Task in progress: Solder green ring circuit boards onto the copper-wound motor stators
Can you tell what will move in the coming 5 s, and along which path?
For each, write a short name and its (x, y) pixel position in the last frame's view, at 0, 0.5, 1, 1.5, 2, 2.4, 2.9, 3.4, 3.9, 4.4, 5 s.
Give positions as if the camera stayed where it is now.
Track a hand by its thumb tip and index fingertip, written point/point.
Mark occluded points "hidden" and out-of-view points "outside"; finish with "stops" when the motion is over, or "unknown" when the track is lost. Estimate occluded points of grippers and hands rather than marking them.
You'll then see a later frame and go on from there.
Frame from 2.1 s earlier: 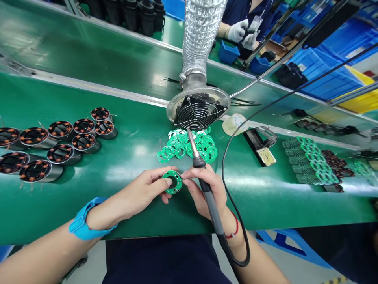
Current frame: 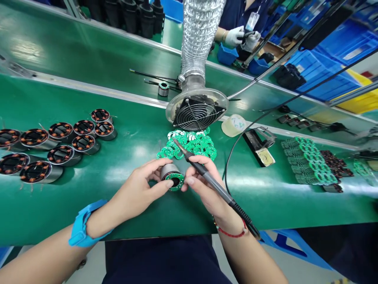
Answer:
soldering iron: (211, 181) (235, 185) (241, 178) (233, 185) (181, 193) (203, 184) (198, 170) (223, 198) (225, 199) (224, 198) (210, 199)
motor stator with green ring board: (171, 177) (159, 103) (160, 64) (124, 70) stops
copper-wound motor stator: (106, 130) (111, 135) (114, 139) (118, 143) (161, 187) (163, 176) (165, 171) (169, 175) stops
green ring circuit board: hidden hidden hidden hidden hidden hidden (192, 163) (184, 173) stops
left hand: (172, 178)/(176, 163) (154, 108)/(148, 111) (146, 66)/(143, 82) (123, 148)/(122, 151) (146, 190)/(159, 169) (167, 185)/(168, 171) (166, 176)/(169, 166) (169, 179)/(173, 169) stops
right hand: (184, 177)/(188, 160) (216, 172)/(224, 163) (227, 169)/(230, 162) (217, 172)/(217, 163) (163, 201)/(167, 179) (193, 176)/(193, 163) (192, 169)/(187, 157) (204, 187)/(204, 178) (205, 188)/(207, 188) (205, 188)/(208, 188) (196, 187)/(192, 176)

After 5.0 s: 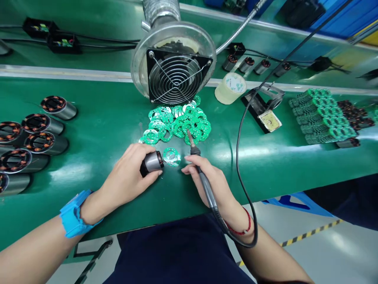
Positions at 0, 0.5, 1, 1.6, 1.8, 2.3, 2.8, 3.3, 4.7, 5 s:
soldering iron: (204, 180) (198, 169) (175, 179) (176, 185) (178, 184) (207, 183) (197, 173) (205, 184) (173, 172) (172, 170)
copper-wound motor stator: (153, 163) (160, 170) (159, 170) (157, 171) (155, 171) (158, 171) (160, 170) (159, 169) (159, 166) (159, 163)
green ring circuit board: (171, 156) (165, 164) (158, 168) (157, 170) (155, 170) (159, 170) (160, 169) (159, 168) (159, 164) (159, 162)
left hand: (158, 166)/(157, 154) (161, 177)/(165, 163) (146, 165)/(149, 171) (156, 162)/(155, 166) (153, 160)/(152, 165) (153, 158)/(152, 164) (152, 158)/(151, 165) (148, 158)/(148, 166) (149, 167)/(146, 173) (152, 159)/(155, 164)
right hand: (188, 169)/(181, 158) (174, 165)/(179, 149) (160, 176)/(152, 157) (160, 176)/(147, 159) (166, 172)/(150, 159) (192, 179)/(183, 169) (181, 172)/(177, 150) (188, 182)/(184, 164) (160, 172)/(152, 152) (156, 171)/(152, 147)

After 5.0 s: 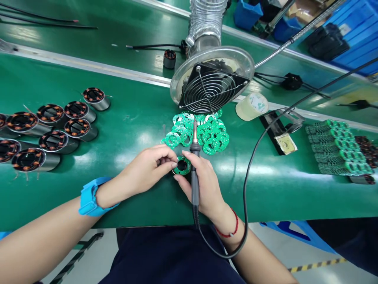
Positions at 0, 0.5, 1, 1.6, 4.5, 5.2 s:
soldering iron: (195, 175) (199, 184) (233, 194) (208, 182) (232, 174) (238, 189)
copper-wound motor stator: hidden hidden hidden hidden (139, 95) (115, 125)
right hand: (177, 174)/(180, 150) (185, 172)/(181, 160) (218, 188)/(207, 173) (192, 173)/(189, 156) (220, 170)/(213, 162) (220, 176)/(221, 167)

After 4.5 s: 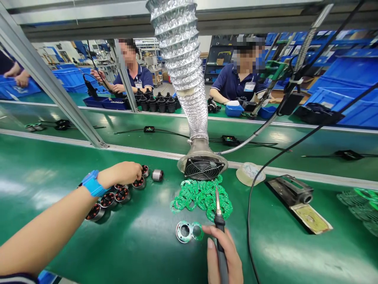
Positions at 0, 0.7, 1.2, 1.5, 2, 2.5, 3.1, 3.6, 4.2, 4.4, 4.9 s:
soldering iron: (221, 245) (223, 262) (192, 247) (193, 248) (193, 252) (221, 271) (205, 251) (197, 248) (197, 242) (193, 247) (203, 256)
copper-wound motor stator: (184, 232) (184, 232) (182, 232) (180, 231) (179, 231) (180, 231) (181, 231) (180, 231) (179, 232) (180, 234) (176, 238)
green ring circuit board: (184, 230) (184, 230) (182, 231) (180, 230) (180, 230) (181, 230) (181, 230) (181, 230) (181, 232) (181, 235) (176, 238)
copper-wound motor stator: (158, 175) (142, 190) stops
right hand: (211, 238)/(204, 228) (210, 244)/(205, 233) (183, 238)/(177, 217) (179, 242)/(177, 219) (184, 240)/(178, 221) (205, 259)/(197, 241) (193, 240)/(190, 221) (184, 241)/(182, 217) (181, 241)/(188, 216) (180, 246)/(181, 220) (188, 243)/(187, 230)

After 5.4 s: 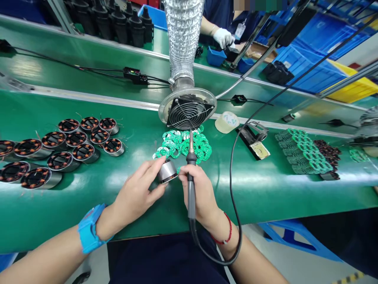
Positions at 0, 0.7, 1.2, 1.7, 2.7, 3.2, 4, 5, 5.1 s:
soldering iron: (191, 185) (201, 188) (193, 186) (181, 186) (183, 181) (195, 176) (191, 176) (251, 155) (252, 153)
copper-wound motor stator: (167, 172) (169, 187) (166, 183) (156, 171) (159, 174) (161, 173) (164, 178) (133, 91) (133, 91)
green ring circuit board: (169, 179) (169, 188) (167, 183) (158, 176) (159, 174) (161, 173) (167, 184) (132, 88) (132, 88)
left hand: (160, 178)/(168, 157) (171, 183)/(172, 172) (167, 187)/(176, 182) (157, 176)/(161, 164) (162, 174)/(165, 163) (167, 181)/(174, 178) (167, 191)/(172, 174) (146, 68)/(145, 84) (135, 86)/(132, 98)
right hand: (183, 176)/(179, 171) (180, 183)/(183, 166) (177, 180)/(171, 178) (172, 176)/(159, 172) (162, 191)/(165, 161) (175, 171)/(176, 159) (171, 183)/(172, 161) (238, 141)/(234, 139) (239, 141)/(236, 136)

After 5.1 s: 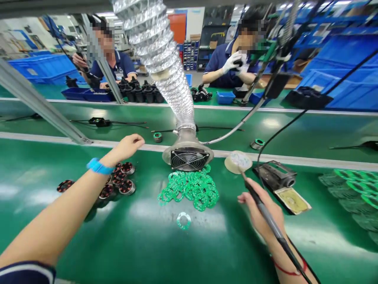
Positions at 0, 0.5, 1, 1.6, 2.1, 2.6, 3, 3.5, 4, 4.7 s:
soldering iron: (262, 208) (206, 233) (190, 224) (182, 211) (188, 233) (218, 249) (217, 251) (215, 254) (212, 257) (212, 257)
green ring circuit board: (184, 221) (184, 221) (180, 211) (180, 214) (180, 217) (183, 215) stops
copper-wound motor stator: (126, 187) (142, 211) (155, 221) (159, 215) (162, 212) (166, 210) stops
left hand: (145, 143)/(143, 149) (129, 212)/(139, 212) (158, 226)/(164, 211) (160, 222)/(169, 207) (165, 220)/(169, 206) (167, 215)/(174, 203) (167, 213)/(174, 203) stops
right hand: (243, 191)/(241, 183) (194, 222)/(189, 212) (180, 221)/(177, 206) (178, 213)/(174, 199) (185, 223)/(175, 212) (198, 235)/(199, 227) (196, 236)/(198, 229) (195, 238)/(195, 231) (195, 241)/(192, 233) (195, 241)/(192, 234)

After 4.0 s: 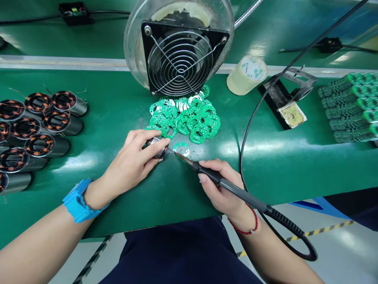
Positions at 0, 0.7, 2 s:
soldering iron: (224, 183) (225, 183) (203, 180)
right hand: (200, 172)/(198, 167) (200, 173)/(197, 168) (188, 170)/(180, 162)

